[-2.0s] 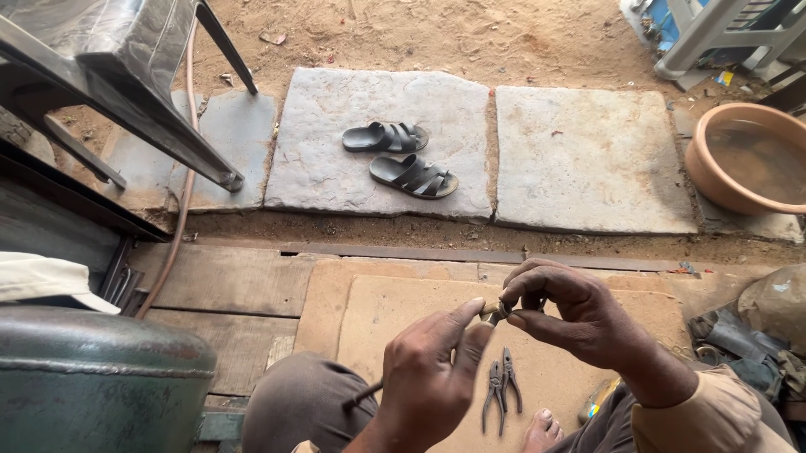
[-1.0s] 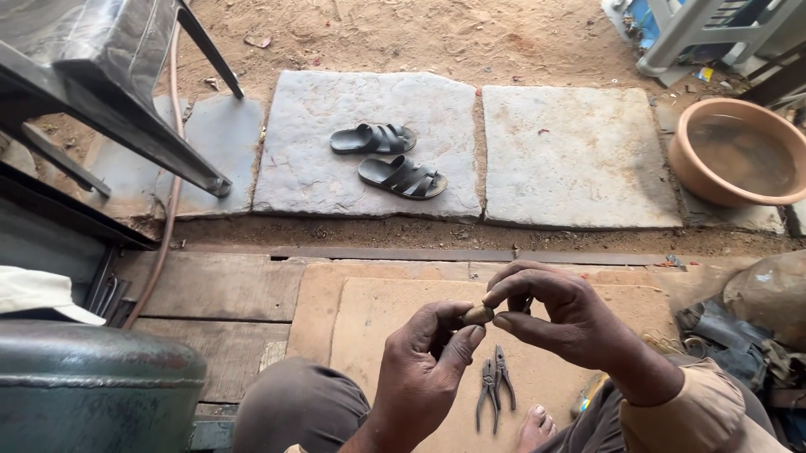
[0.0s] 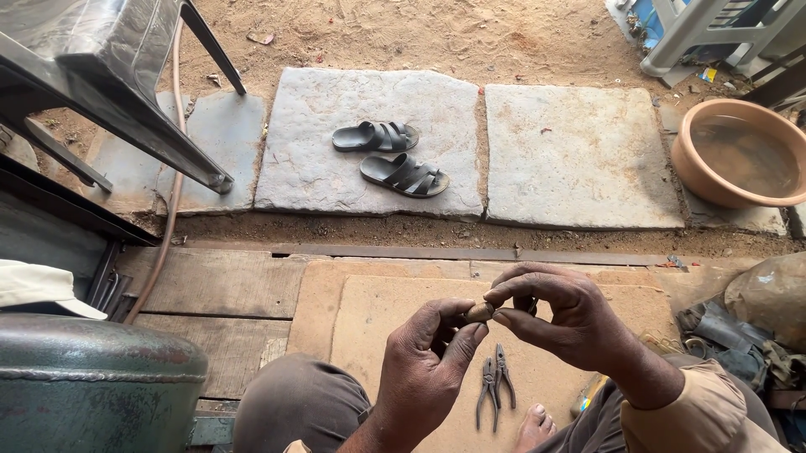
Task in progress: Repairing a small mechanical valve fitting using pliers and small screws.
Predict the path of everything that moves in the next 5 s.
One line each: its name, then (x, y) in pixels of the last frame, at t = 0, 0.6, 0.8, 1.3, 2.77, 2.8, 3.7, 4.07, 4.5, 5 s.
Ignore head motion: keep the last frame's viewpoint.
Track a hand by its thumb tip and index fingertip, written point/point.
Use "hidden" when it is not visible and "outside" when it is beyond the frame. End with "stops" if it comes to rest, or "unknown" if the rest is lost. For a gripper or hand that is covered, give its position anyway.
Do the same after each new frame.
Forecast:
right hand: (500, 319)/(489, 298) (499, 319)/(490, 298) (500, 322)/(491, 298) (502, 322)/(492, 303) (503, 322)/(491, 299) (503, 323)/(491, 299) (503, 323)/(492, 304) (503, 324)/(495, 307) (503, 323)/(499, 311) (501, 315)/(497, 300)

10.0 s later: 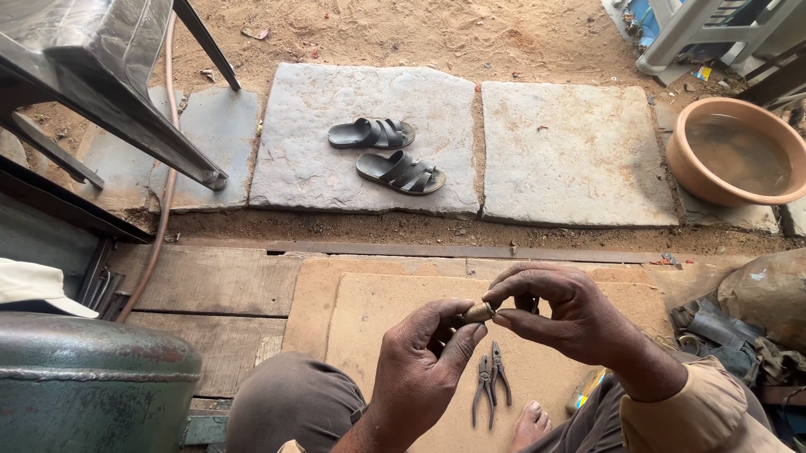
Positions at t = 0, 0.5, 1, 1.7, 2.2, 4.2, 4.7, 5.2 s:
metal valve stem with brass tip: (477, 313) (471, 313) (470, 318) (465, 312) (471, 312) (468, 316) (453, 321) (463, 304)
left hand: (481, 334)/(478, 314) (475, 327)/(474, 312) (483, 326)/(482, 318) (472, 320)/(476, 313) (482, 322)/(482, 307) (476, 323)/(475, 307) (466, 326)/(466, 316) (473, 313)/(475, 300)
right hand: (500, 320)/(489, 301) (498, 319)/(484, 297) (495, 329)/(479, 306) (620, 311)/(604, 275) (587, 250)/(575, 231) unknown

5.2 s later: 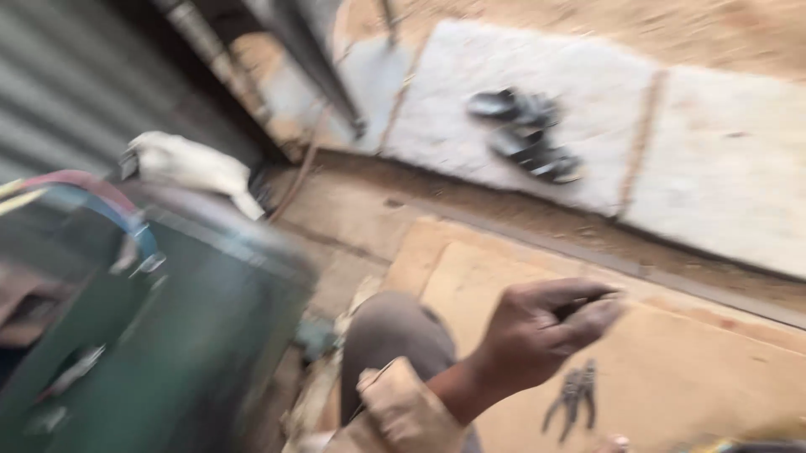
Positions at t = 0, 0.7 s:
metal valve stem with brass tip: (602, 299) (559, 324)
left hand: (614, 312)/(617, 300) (568, 286)/(596, 288)
right hand: (710, 355)/(666, 301) (552, 386)/(557, 361)

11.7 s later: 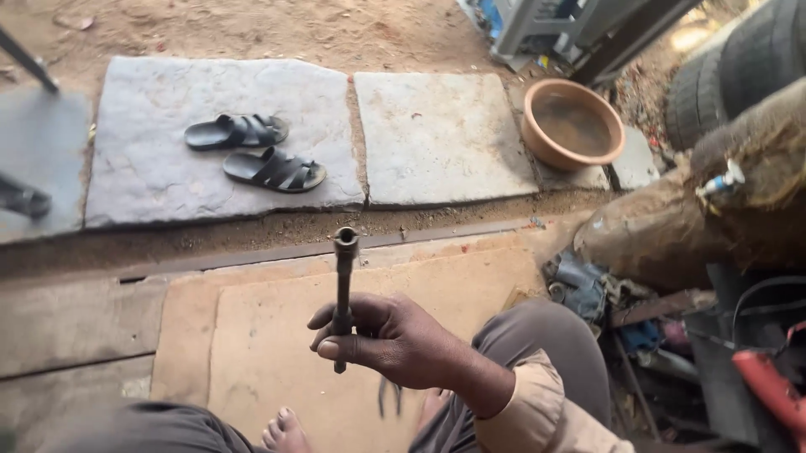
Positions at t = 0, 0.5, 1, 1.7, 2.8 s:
metal valve stem with brass tip: (344, 296) (339, 300) (346, 300) (346, 315) (358, 298)
right hand: (326, 348)/(315, 329) (326, 349)/(316, 329) (336, 353)/(326, 335) (364, 320)/(356, 298) (373, 305)/(360, 288)

